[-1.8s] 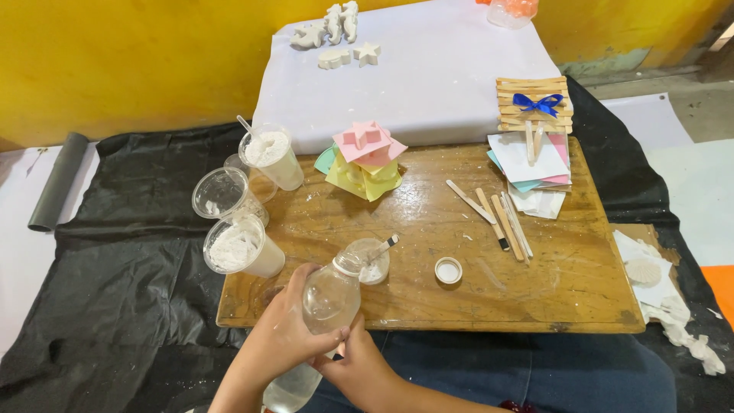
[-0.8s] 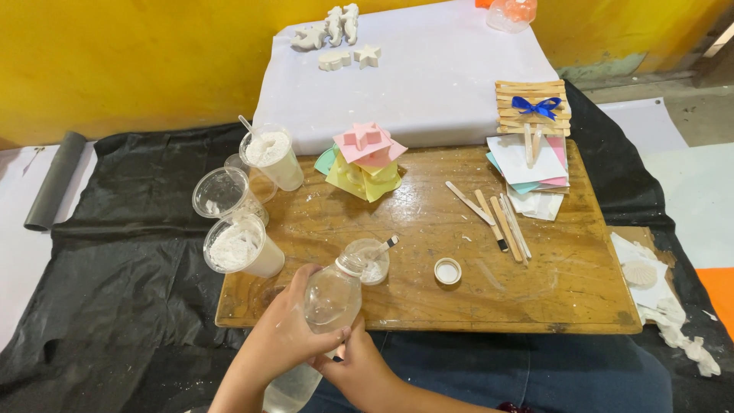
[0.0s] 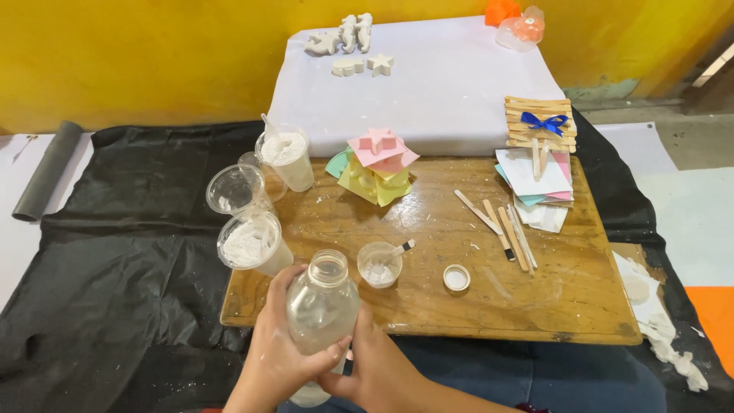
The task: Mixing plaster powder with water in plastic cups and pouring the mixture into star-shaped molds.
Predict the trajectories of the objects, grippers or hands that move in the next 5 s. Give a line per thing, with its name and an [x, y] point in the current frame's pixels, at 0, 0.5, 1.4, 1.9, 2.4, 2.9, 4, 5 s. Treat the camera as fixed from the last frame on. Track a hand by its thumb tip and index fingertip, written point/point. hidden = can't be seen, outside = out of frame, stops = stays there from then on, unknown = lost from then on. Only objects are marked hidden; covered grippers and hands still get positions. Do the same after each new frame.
clear plastic water bottle: [320, 321] [289, 276] [291, 271] [292, 269] [290, 271] [300, 271] [307, 265] [290, 294]
white bottle cap: [456, 278] [456, 278] [451, 280] [399, 216] [258, 248] [285, 241] [295, 236] [274, 275]
left hand: [345, 342]/[307, 270] [313, 294]/[240, 256] [316, 291]/[246, 250] [316, 290]/[237, 254] [314, 285]/[229, 269] [328, 282]/[258, 294] [337, 279]/[260, 269] [323, 301]/[243, 306]
right hand: [313, 372]/[333, 299] [302, 325]/[294, 252] [428, 297]/[446, 262] [385, 236]/[383, 208] [246, 278]/[251, 246] [389, 258]/[400, 235] [309, 265]/[274, 224] [274, 239]/[258, 194]

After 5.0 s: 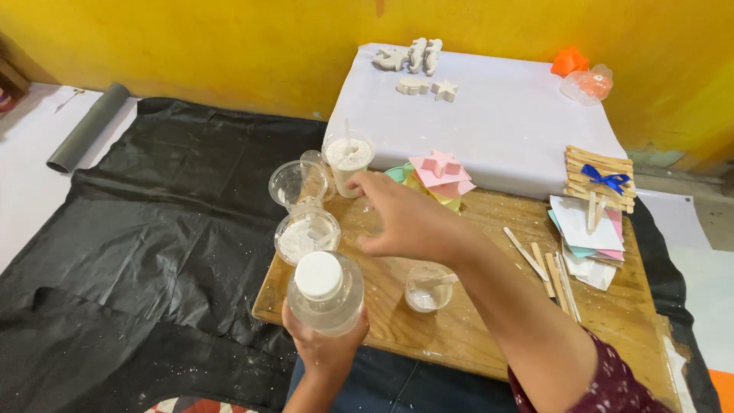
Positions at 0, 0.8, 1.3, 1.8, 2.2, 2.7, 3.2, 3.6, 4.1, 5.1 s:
clear plastic water bottle: [326, 297] [324, 299] [324, 289] [315, 254] [316, 240] stops
white bottle cap: [318, 275] [317, 275] [316, 262] [305, 220] [304, 202] [302, 198] stops
plastic cup of plaster powder: [307, 236] [306, 237] [343, 222] [365, 202] stops
small clear mixing cup: [429, 288] [429, 288] [429, 288] [429, 288] [429, 288] [429, 288] [426, 291] [426, 290] [422, 291] [432, 304]
black-tipped wooden stirring stick: [440, 280] [440, 280] [440, 280] [440, 280] [440, 280] [440, 280] [435, 284] [442, 294] [429, 282] [443, 297]
clear plastic spoon: [311, 219] [311, 222] [346, 208] [366, 190] stops
left hand: [364, 311]/[287, 301] [364, 315]/[289, 303] [361, 307]/[289, 292] [352, 285]/[281, 249] [350, 275]/[287, 232] [352, 274]/[284, 260] [443, 323]/[413, 264] [440, 311]/[415, 266] [438, 314]/[416, 271] [441, 327]/[436, 285]
right hand: [362, 243]/[346, 195] [330, 216]/[332, 220] [367, 205]/[373, 204] [393, 185]/[397, 187] [394, 182]/[398, 187] [454, 235]/[457, 247] [469, 283]/[457, 289] [459, 287]/[464, 289] [444, 274]/[443, 283] [475, 293]/[458, 296]

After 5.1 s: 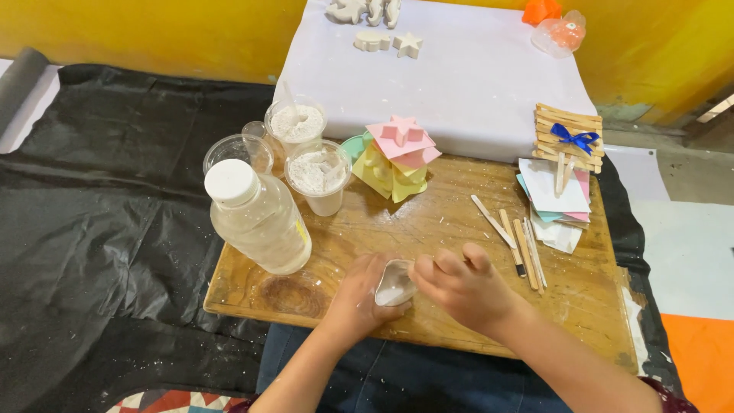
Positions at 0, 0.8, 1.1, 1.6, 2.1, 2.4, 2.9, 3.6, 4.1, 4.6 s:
black-tipped wooden stirring stick: [405, 276] [408, 279] [396, 289] [410, 289] [409, 270] [405, 285] [413, 286] [413, 289] [415, 274] [412, 268]
left hand: [405, 305]/[399, 262] [405, 307]/[395, 264] [405, 307]/[397, 265] [407, 307]/[394, 261] [409, 303]/[395, 261] [419, 291]/[397, 254] [413, 300]/[390, 254] stops
right hand: [438, 270]/[421, 274] [451, 274]/[432, 284] [437, 284]/[407, 292] [462, 282]/[432, 294] [445, 264]/[432, 279] [422, 277]/[423, 288] [437, 269]/[433, 288] [436, 275]/[432, 292] [444, 264]/[435, 280] [443, 257]/[430, 273]

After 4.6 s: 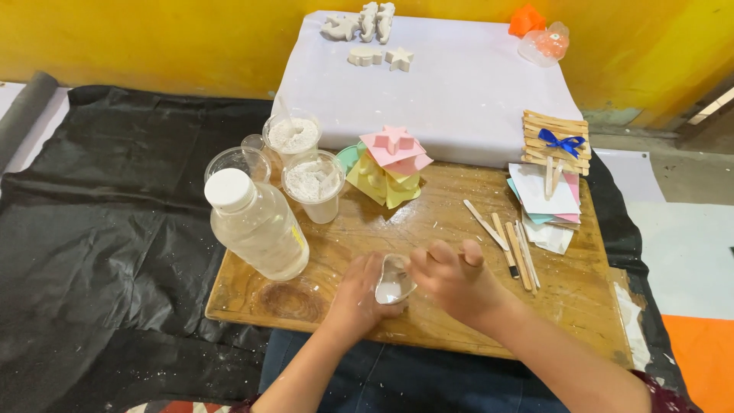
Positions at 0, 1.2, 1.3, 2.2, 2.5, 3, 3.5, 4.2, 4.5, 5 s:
black-tipped wooden stirring stick: [404, 271] [409, 281] [408, 291] [402, 266] [386, 283] [385, 285] [386, 285] [397, 264] [397, 286] [400, 289]
right hand: [434, 259]/[421, 275] [445, 273]/[435, 292] [464, 293]/[431, 300] [433, 265]/[425, 282] [431, 279]/[403, 293] [432, 279]/[407, 297] [430, 285]/[407, 299] [436, 258]/[417, 276] [450, 275]/[421, 293] [447, 281]/[424, 297]

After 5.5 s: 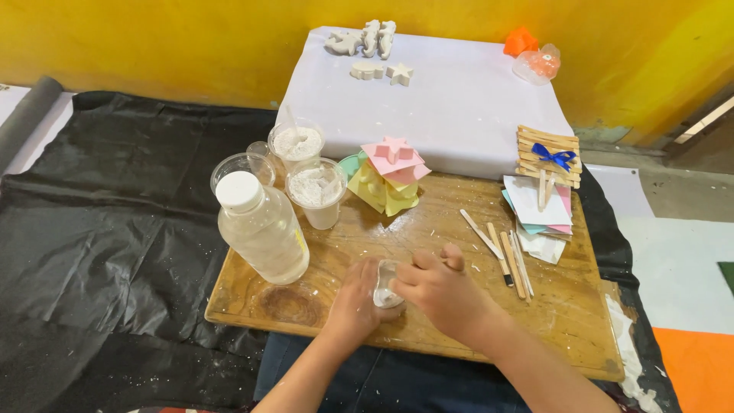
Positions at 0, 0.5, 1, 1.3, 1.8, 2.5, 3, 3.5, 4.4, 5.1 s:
small clear mixing cup: [389, 285] [376, 275] [375, 269] [376, 271] [375, 270] [375, 269] [375, 270] [374, 270] [377, 272] [382, 281]
black-tipped wooden stirring stick: [391, 287] [381, 279] [386, 254] [386, 254] [386, 254] [386, 254] [386, 254] [386, 254] [386, 254] [388, 275]
clear plastic spoon: [319, 179] [319, 179] [319, 179] [317, 180] [321, 173] [346, 174] [351, 175] [398, 232] [343, 172] [350, 175]
left hand: [400, 309]/[382, 266] [393, 301]/[368, 258] [390, 297]/[357, 250] [385, 296]/[356, 250] [383, 297]/[356, 252] [389, 291]/[358, 249] [387, 293]/[359, 252] [387, 294]/[358, 253] [387, 298]/[362, 255] [398, 301]/[373, 263]
right hand: [441, 283]/[412, 298] [425, 271]/[397, 283] [339, 197]/[343, 163] [327, 172]/[324, 186] [334, 154]/[328, 169] [379, 152]/[366, 161] [396, 153]/[383, 161] [448, 202]/[432, 214] [371, 155]/[358, 164] [409, 268]/[409, 274]

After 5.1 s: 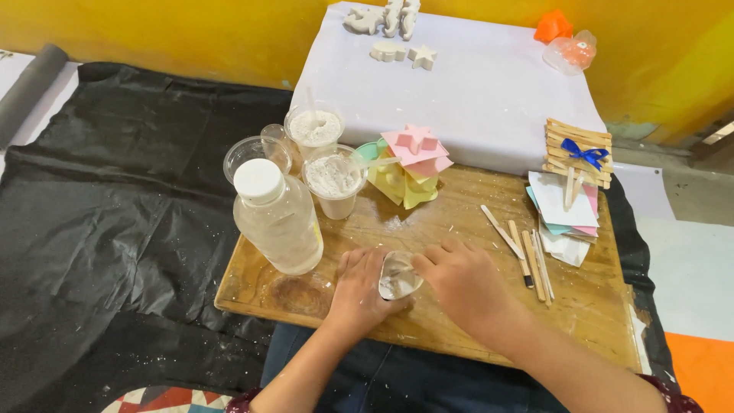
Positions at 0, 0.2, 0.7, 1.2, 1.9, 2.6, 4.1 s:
black-tipped wooden stirring stick: [407, 272] [411, 271] [405, 269] [409, 272] [396, 273] [407, 289] [401, 269]
right hand: [429, 265]/[429, 272] [433, 262]/[437, 273] [443, 266]/[421, 267] [447, 277]/[430, 288] [414, 264]/[413, 280] [461, 291]/[431, 301] [427, 270]/[421, 280]

